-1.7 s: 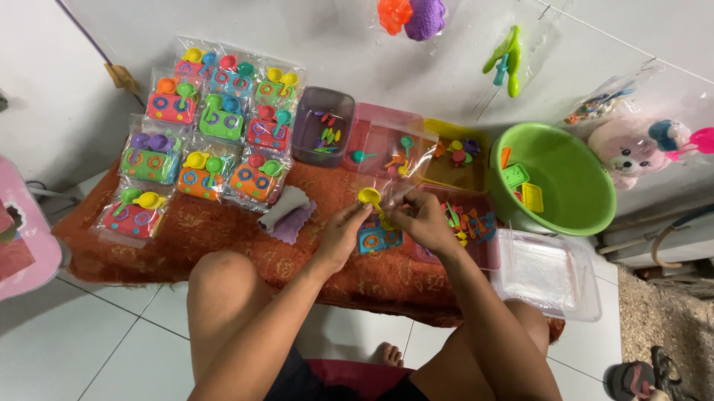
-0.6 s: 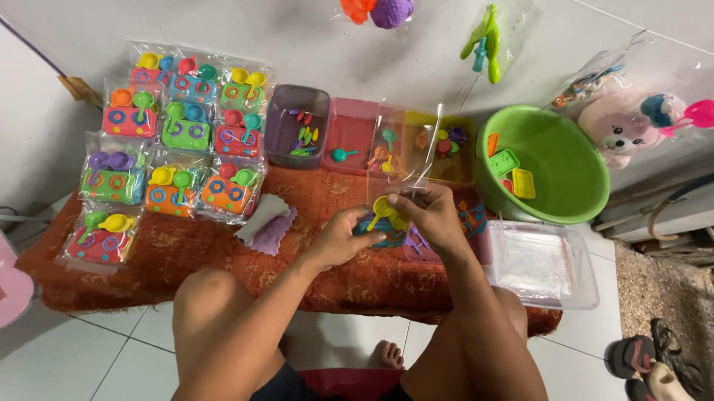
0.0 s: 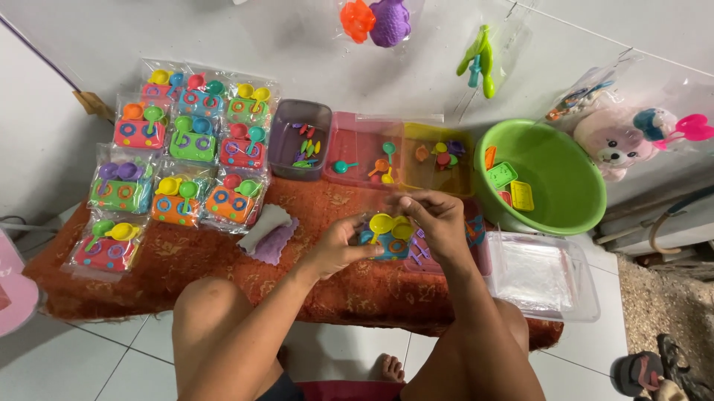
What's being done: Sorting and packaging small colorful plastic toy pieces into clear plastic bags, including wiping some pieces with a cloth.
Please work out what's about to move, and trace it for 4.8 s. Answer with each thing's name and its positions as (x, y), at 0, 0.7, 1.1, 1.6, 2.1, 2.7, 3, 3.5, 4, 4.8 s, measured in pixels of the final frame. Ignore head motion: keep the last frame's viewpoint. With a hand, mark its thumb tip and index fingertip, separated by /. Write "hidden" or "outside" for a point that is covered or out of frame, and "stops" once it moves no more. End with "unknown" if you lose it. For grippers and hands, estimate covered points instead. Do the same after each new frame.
clear bag with blue toy stove and yellow pans: (387, 233) (376, 226) (372, 220) (368, 220) (364, 217) (367, 217) (375, 239) (361, 210) (186, 227) (171, 270)
left hand: (385, 254)/(387, 222) (368, 207)/(374, 202) (357, 204)/(358, 193) (346, 202)/(342, 191) (346, 210)/(341, 188) (345, 213)/(342, 213) (367, 242)/(352, 188) (353, 224)/(342, 197) (170, 244)/(150, 220) (147, 268)/(136, 259)
right hand: (399, 201)/(399, 194) (393, 203)/(397, 192) (394, 202)/(408, 195) (395, 206)/(403, 183) (388, 216)/(394, 198) (385, 212)/(388, 206) (395, 209)/(400, 202) (371, 224)/(382, 195) (387, 219)/(389, 194) (387, 227)/(387, 201)

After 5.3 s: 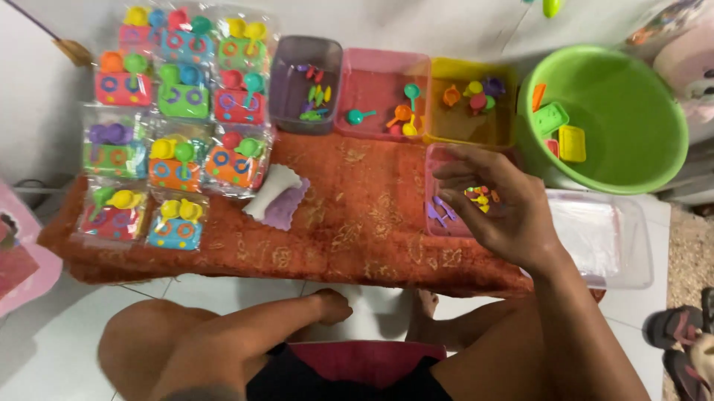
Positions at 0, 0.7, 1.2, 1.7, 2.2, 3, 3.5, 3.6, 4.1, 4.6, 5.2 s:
purple and white cloth: (278, 197) (278, 197) (278, 197) (278, 197) (278, 197) (278, 197) (276, 166) (273, 167) (318, 143) (311, 97) (300, 94)
yellow toy stove: (571, 144) (571, 144) (571, 144) (571, 144) (571, 144) (571, 144) (571, 144) (571, 144) (554, 142) (552, 81) hidden
small red toy pan: hidden hidden hidden hidden (378, 304) (362, 116) stops
left hand: (331, 314)/(327, 316) (363, 334)/(374, 320) (373, 351)/(379, 341) (370, 314)/(372, 313) (366, 302)/(368, 305) (350, 107)/(346, 104) (309, 182)/(307, 180) (308, 182)/(303, 179) (307, 161)/(312, 166) (313, 123)/(322, 118) (369, 151)/(374, 148)
right hand: (447, 200)/(450, 151) (443, 196)/(456, 168) (423, 199)/(429, 167) (432, 182)/(434, 156) (467, 155)/(477, 134) (433, 146)/(437, 129) (508, 127)/(515, 120) (538, 117)/(545, 113) (534, 136)/(553, 136) (518, 92)/(538, 82) (388, 135)/(379, 135)

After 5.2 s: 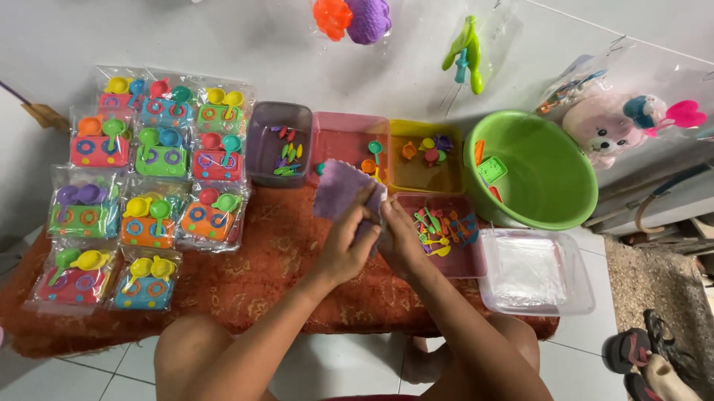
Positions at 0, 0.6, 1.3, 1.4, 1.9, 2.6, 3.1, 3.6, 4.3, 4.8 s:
purple and white cloth: (346, 193) (388, 221) (362, 206) (354, 207) (352, 199) (346, 208) (377, 190) (397, 201) stops
yellow toy stove: hidden hidden (364, 206) (369, 201) (369, 211) (369, 209) (391, 223) (371, 220) (372, 226) (366, 220)
left hand: (377, 225)/(380, 220) (352, 190)/(372, 196) (310, 184)/(358, 188) (310, 181)/(360, 184) (335, 191)/(354, 189) (359, 208)/(345, 191) (386, 231)/(398, 206) (368, 213)/(358, 193) (363, 207)/(368, 207) (360, 205)/(356, 200)
right hand: (387, 203)/(375, 202) (404, 203)/(398, 208) (366, 225)/(347, 213) (371, 221)/(353, 206) (361, 229)/(352, 210) (385, 208)/(368, 218) (383, 210)/(389, 207) (404, 212)/(405, 202) (412, 217)/(408, 210) (415, 210)/(410, 207)

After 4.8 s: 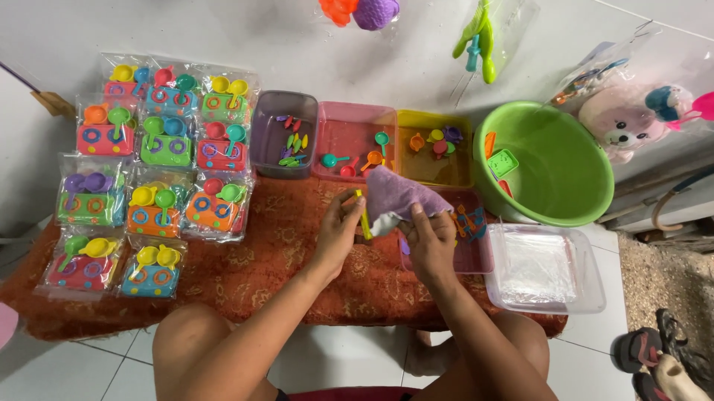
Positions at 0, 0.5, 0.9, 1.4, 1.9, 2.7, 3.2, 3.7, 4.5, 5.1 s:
purple and white cloth: (398, 198) (379, 213) (375, 218) (374, 212) (374, 213) (394, 200) (389, 200) (390, 198) (355, 219) (368, 214)
yellow toy stove: (364, 215) (347, 214) (347, 223) (350, 223) (358, 224) (374, 217) (365, 216) (369, 229) (329, 213) (337, 206)
left hand: (362, 198)/(358, 193) (341, 192)/(357, 197) (344, 190)/(363, 197) (347, 193)/(362, 210) (356, 201)/(366, 183) (381, 234)/(378, 188) (356, 203)/(366, 186) (374, 213)/(382, 203) (320, 193)/(337, 195) (325, 186)/(340, 191)
right hand: (418, 204)/(413, 201) (369, 249)/(369, 254) (373, 250)/(370, 261) (364, 249)/(373, 261) (371, 246)/(377, 264) (388, 214)/(394, 244) (386, 222)/(392, 250) (387, 217)/(385, 246) (354, 252)/(359, 250) (365, 249)/(376, 262)

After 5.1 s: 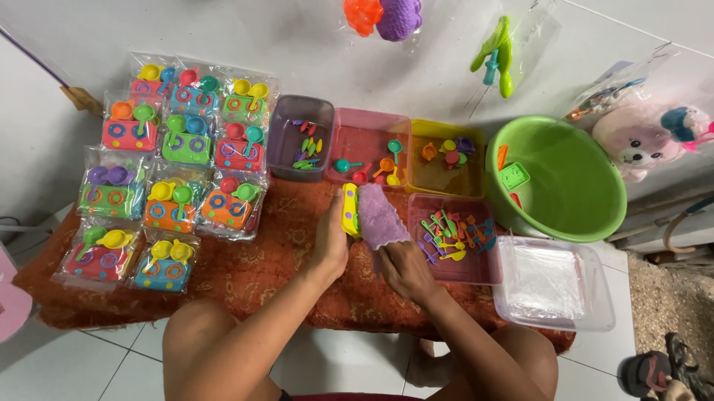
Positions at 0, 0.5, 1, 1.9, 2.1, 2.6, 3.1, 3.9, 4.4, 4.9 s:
purple and white cloth: (380, 218) (389, 205) (369, 226) (394, 208) (392, 208) (397, 207) (397, 205) (405, 211) stops
yellow toy stove: (350, 209) (361, 217) (343, 206) (370, 225) (369, 221) (377, 215) (376, 220) (376, 212) (378, 224) (387, 225)
left hand: (339, 189)/(354, 195) (355, 191)/(369, 206) (331, 191)/(345, 199) (365, 203)/(377, 213) (366, 198)/(378, 200) (385, 233)/(374, 188) (384, 238)/(381, 202) (388, 240)/(391, 195) (380, 247)/(386, 190) (388, 248)/(398, 189)
right hand: (376, 253)/(387, 267) (392, 236)/(393, 253) (367, 258)/(371, 265) (392, 241)/(397, 253) (392, 240)/(395, 249) (390, 234)/(390, 243) (386, 230)/(396, 246) (392, 214)/(395, 231) (391, 239)/(389, 244) (413, 221)/(386, 216)

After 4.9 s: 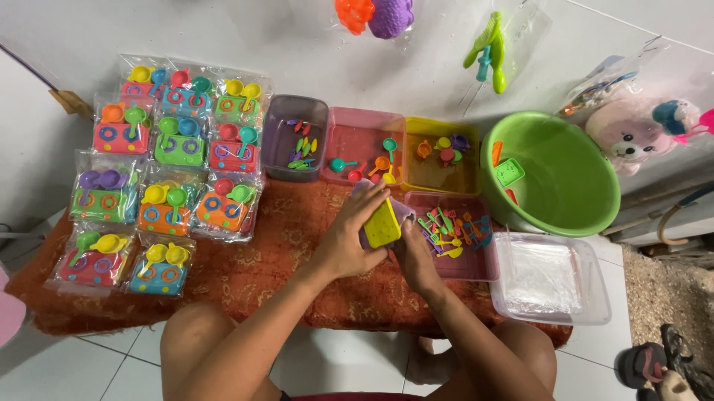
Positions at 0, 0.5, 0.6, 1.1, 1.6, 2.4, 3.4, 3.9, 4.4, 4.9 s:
purple and white cloth: (396, 211) (400, 200) (401, 200) (398, 203) (394, 202) (394, 204) (369, 210) (392, 200) (374, 207) (390, 200)
yellow toy stove: (382, 224) (389, 219) (388, 219) (369, 217) (373, 215) (376, 213) (345, 202) (366, 208) (346, 215) (362, 224)
left hand: (383, 248)/(392, 188) (398, 248)/(389, 196) (397, 244)/(391, 202) (366, 219)/(379, 213) (370, 214)/(385, 216) (377, 214)/(375, 202) (333, 185)/(358, 200) (375, 207)/(366, 192) (332, 198)/(344, 190) (342, 205)/(361, 190)
right hand: (407, 220)/(381, 215) (402, 225)/(392, 252) (399, 226)/(394, 249) (386, 225)/(389, 243) (386, 223)/(388, 246) (386, 228)/(393, 251) (364, 237)/(371, 243) (410, 214)/(406, 242) (361, 237)/(371, 251) (382, 221)/(383, 235)

